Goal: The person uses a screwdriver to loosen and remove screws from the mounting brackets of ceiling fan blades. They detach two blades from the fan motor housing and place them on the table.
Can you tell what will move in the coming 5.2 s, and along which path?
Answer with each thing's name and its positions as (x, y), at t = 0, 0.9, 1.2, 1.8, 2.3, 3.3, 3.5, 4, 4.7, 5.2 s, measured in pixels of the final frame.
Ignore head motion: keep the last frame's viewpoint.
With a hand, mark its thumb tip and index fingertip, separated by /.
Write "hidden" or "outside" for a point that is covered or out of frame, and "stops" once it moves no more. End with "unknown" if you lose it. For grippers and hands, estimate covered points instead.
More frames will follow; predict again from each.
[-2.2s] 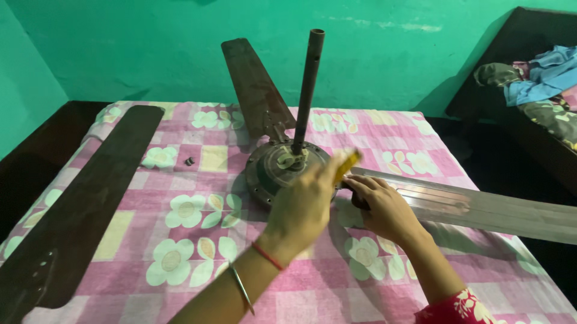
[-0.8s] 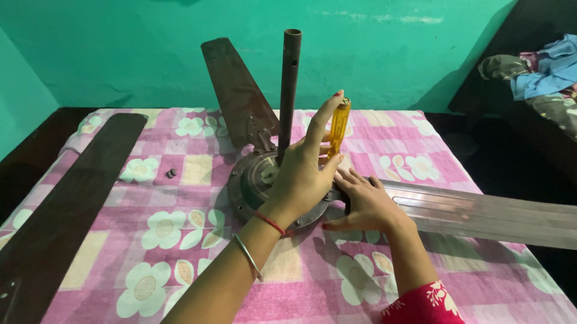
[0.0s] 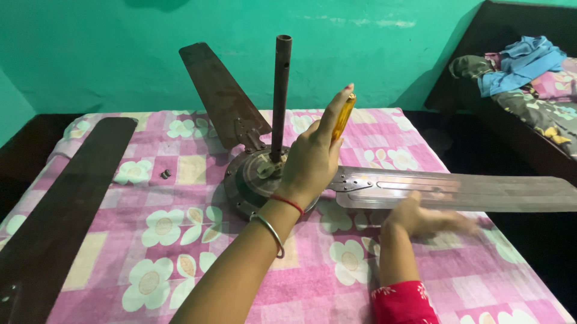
yellow-handled screwdriver: (336, 135) (346, 121) (337, 124) (338, 127) (342, 127) (339, 124) (337, 124) (337, 125) (339, 128) (342, 130)
left hand: (343, 137)/(345, 87) (346, 121)/(356, 81) (350, 121)/(348, 82) (348, 122)/(350, 81) (349, 117)/(357, 77) (350, 118)/(353, 77) (349, 119)/(350, 77) (349, 120)/(352, 78) (351, 126)/(353, 82) (351, 119)/(363, 79)
right hand: (420, 189)/(490, 226) (374, 180)/(368, 176) stops

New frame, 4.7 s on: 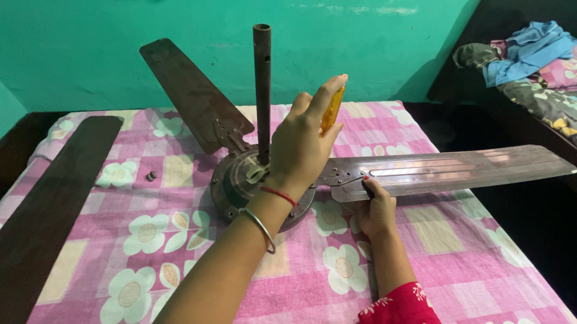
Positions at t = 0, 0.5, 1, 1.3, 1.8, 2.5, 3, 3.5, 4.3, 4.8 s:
yellow-handled screwdriver: (325, 128) (328, 130) (326, 129) (332, 127) (333, 127) (333, 125) (330, 130) (330, 131) (332, 118) (340, 123)
left hand: (339, 125)/(339, 77) (339, 118)/(349, 73) (339, 120)/(340, 74) (344, 121)/(347, 77) (343, 118)/(348, 71) (344, 117)/(341, 62) (346, 116)/(349, 78) (343, 118)/(346, 74) (338, 117)/(344, 69) (346, 121)/(356, 75)

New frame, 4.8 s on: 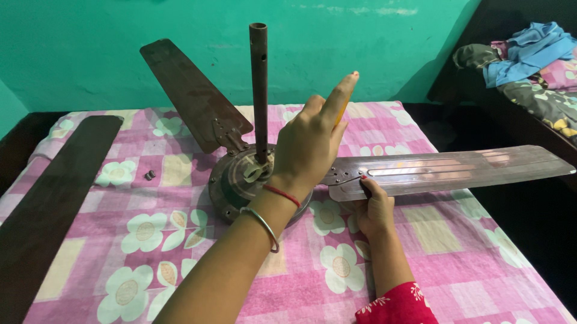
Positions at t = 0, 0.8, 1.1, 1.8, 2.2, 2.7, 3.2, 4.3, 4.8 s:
yellow-handled screwdriver: (337, 122) (330, 127) (327, 126) (329, 128) (326, 127) stops
left hand: (344, 121)/(353, 75) (341, 121)/(347, 74) (337, 118)/(340, 70) (342, 122)/(344, 74) (335, 119)/(342, 69) (341, 118)/(340, 71) (337, 123)/(342, 73) (341, 113)/(340, 72) (337, 113)/(345, 63)

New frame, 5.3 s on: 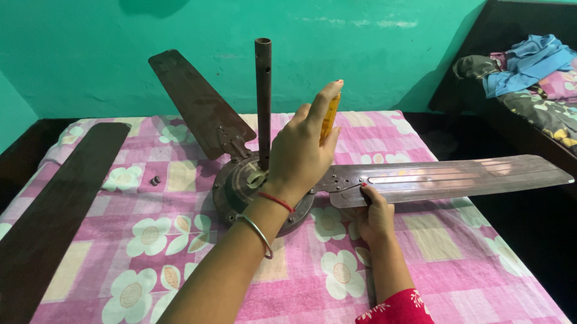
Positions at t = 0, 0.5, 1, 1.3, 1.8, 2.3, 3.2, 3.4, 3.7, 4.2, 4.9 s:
yellow-handled screwdriver: (325, 134) (325, 135) (326, 153) (325, 243) (336, 231) (300, 244) stops
brown ceiling fan with downrod and two blades: (261, 185) (261, 186) (260, 187) (263, 189) (264, 189) (261, 190) (269, 190) (270, 189) (271, 187) (272, 190) (266, 190)
small dark screw: hidden hidden hidden (314, 189) (314, 189) (261, 181) (153, 163) (136, 184) (145, 187) (157, 192) (157, 192)
left hand: (336, 127)/(337, 81) (338, 129)/(338, 83) (350, 153)/(333, 105) (329, 252)/(344, 224) (333, 241)/(330, 226) (318, 187)/(315, 192) (163, 158)/(160, 155) (147, 181)/(145, 180) (155, 186)/(153, 182) (218, 167)/(215, 166) (319, 243)/(318, 236)

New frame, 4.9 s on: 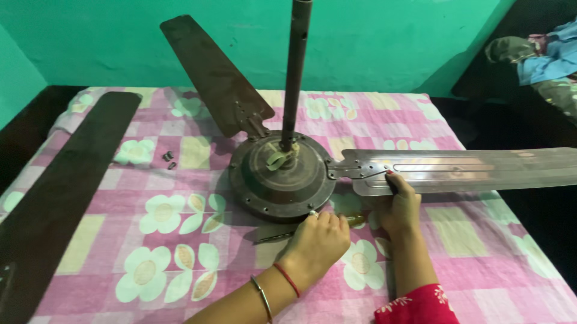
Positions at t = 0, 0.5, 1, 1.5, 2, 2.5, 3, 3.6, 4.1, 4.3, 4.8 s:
yellow-handled screwdriver: (311, 229) (354, 145) (346, 112) (339, 110) (342, 107) (353, 92) (354, 95) (359, 97) (354, 99) (351, 99) (357, 99)
brown ceiling fan with downrod and two blades: (282, 171) (272, 169) (273, 168) stops
left hand: (337, 231)/(336, 223) (363, 154)/(372, 106) (366, 107)/(371, 53) (361, 103)/(361, 53) (363, 104)/(362, 52) (372, 88)/(373, 48) (365, 97)/(372, 43) (363, 96)/(378, 46) (372, 95)/(384, 43) (367, 93)/(377, 44) (368, 95)/(387, 43)

